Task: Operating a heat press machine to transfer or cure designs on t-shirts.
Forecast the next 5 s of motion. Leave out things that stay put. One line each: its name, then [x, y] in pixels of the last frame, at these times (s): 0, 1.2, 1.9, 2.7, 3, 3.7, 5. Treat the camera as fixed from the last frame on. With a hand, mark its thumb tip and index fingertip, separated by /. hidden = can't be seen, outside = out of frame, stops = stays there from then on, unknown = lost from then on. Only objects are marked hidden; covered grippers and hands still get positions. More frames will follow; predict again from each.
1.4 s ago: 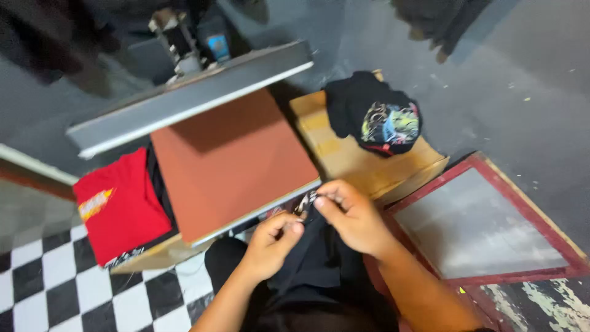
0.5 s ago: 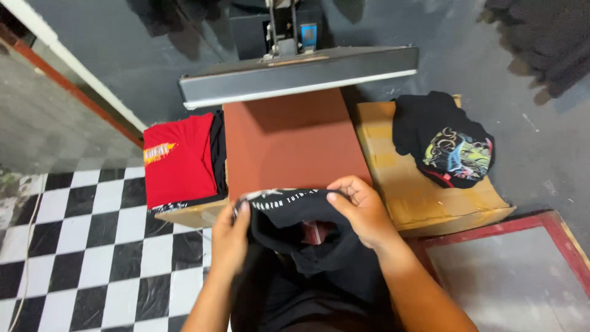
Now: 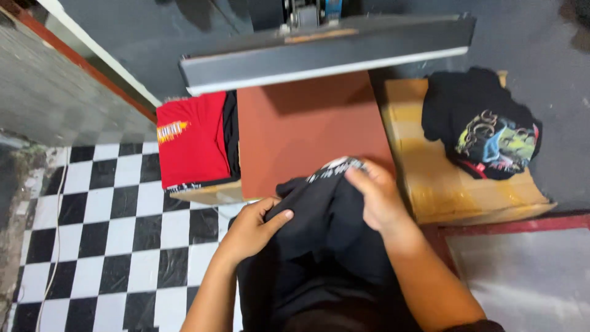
black t-shirt with white skull and laurel print: [318, 212] [311, 216] [298, 209] [300, 229] [295, 214] [326, 211] [309, 220]
left hand: [290, 215]/[288, 213] [285, 205]/[292, 203] [222, 179]/[231, 184] [265, 202]/[266, 196] [294, 187]/[287, 160] [266, 208]/[277, 204] [261, 216]/[267, 229]
right hand: [350, 171]/[341, 166] [337, 178]/[338, 178] [351, 185]/[351, 179] [321, 200]/[320, 188] [304, 196]/[296, 186] [369, 178]/[374, 163] [355, 185]/[355, 186]

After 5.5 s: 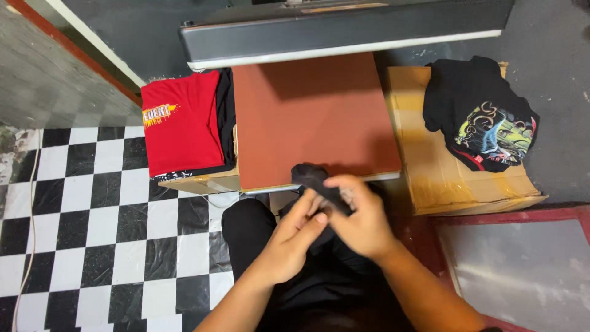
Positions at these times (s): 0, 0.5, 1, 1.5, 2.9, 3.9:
black t-shirt with white skull and laurel print: [321, 198] [315, 204] [297, 189] [330, 189] [341, 188] [317, 188]
left hand: [318, 213]/[325, 187] [293, 194]/[296, 188] [249, 174]/[249, 172] [243, 199]/[251, 190] [253, 208]/[253, 177] [226, 183]/[214, 175]
right hand: [325, 207]/[329, 184] [317, 184]/[310, 171] [338, 168]/[338, 160] [398, 157]/[399, 149] [429, 148]/[431, 139] [401, 164]/[404, 155]

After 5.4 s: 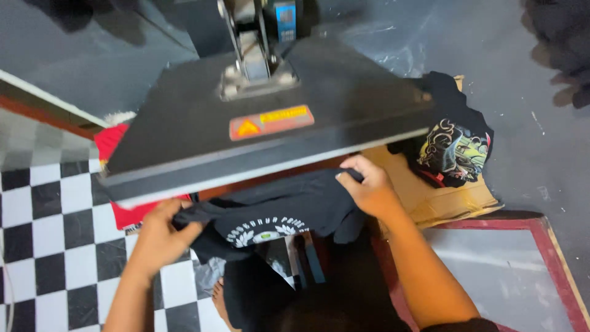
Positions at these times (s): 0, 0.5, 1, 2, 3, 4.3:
black t-shirt with white skull and laurel print: [277, 217] [279, 253] [283, 278] [281, 214] [285, 275] [285, 226]
left hand: [200, 222]/[193, 210] [185, 260]/[184, 258] [183, 299]/[179, 291] [213, 223]/[194, 226] [139, 253]/[135, 244] [223, 259]/[203, 256]
right hand: [339, 176]/[342, 170] [353, 203]/[355, 195] [375, 233]/[372, 226] [349, 183]/[356, 178] [401, 197]/[401, 187] [361, 215]/[370, 210]

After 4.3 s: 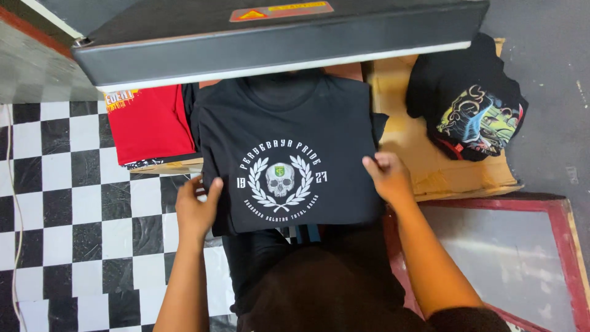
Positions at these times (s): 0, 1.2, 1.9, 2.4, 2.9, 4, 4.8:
black t-shirt with white skull and laurel print: [286, 161] [290, 152] [285, 154] [285, 154] [281, 152] [287, 145] [287, 156]
left hand: [220, 183]/[201, 179] [216, 137]/[178, 119] [207, 194]/[203, 190] [190, 201]/[196, 198] [171, 192]/[177, 196] [193, 203]/[191, 209] [203, 199]/[197, 204]
right hand: [366, 161]/[377, 159] [367, 125]/[377, 123] [374, 162]/[381, 169] [375, 159]/[388, 165] [366, 162]/[378, 153] [373, 190]/[387, 154] [362, 186]/[378, 172]

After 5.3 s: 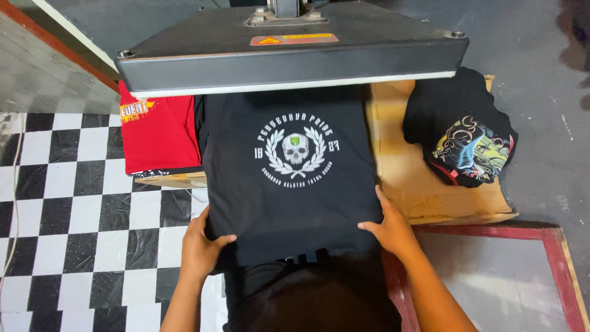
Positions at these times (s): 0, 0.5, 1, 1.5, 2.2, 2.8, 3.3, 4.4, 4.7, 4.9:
black t-shirt with white skull and laurel print: [293, 171] [292, 140] [292, 142] [292, 147] [292, 170] [293, 139] [294, 73] hidden hidden hidden
heat press upper platen with lever handle: [293, 41] [293, 41] [293, 41] [293, 41] [293, 41] [293, 41] [293, 41] outside outside outside
left hand: [235, 241]/[210, 206] [237, 197]/[209, 172] [236, 196]/[210, 169] [239, 203]/[206, 164] [259, 204]/[240, 180] [288, 184]/[279, 160] [295, 145]/[290, 134] outside outside outside
right hand: [359, 229]/[378, 186] [353, 186]/[371, 157] [352, 187]/[371, 160] [352, 187]/[374, 157] [333, 198]/[346, 173] [308, 187]/[314, 167] [321, 146]/[321, 130] outside outside outside

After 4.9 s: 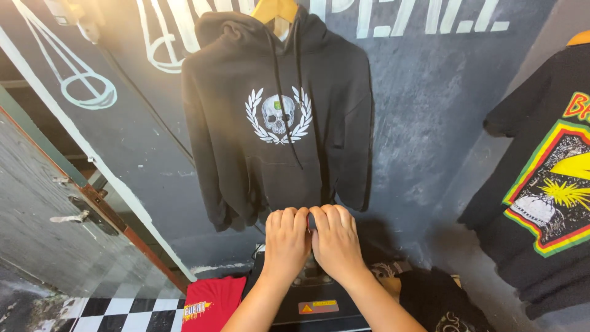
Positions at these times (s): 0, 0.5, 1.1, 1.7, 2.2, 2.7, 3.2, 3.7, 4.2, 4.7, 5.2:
heat press upper platen with lever handle: [315, 295] [318, 320] [309, 297] [310, 298] [312, 299] [310, 298] [311, 302] [311, 300] [315, 293] [318, 278] [315, 284]
left hand: [308, 230]/[306, 208] [309, 293]/[311, 258] outside outside outside outside outside outside outside [311, 217]/[296, 207] [309, 214]/[296, 206]
right hand: [314, 230]/[312, 208] [323, 285]/[321, 255] outside outside outside outside outside outside outside [325, 214]/[327, 203] [324, 215]/[330, 207]

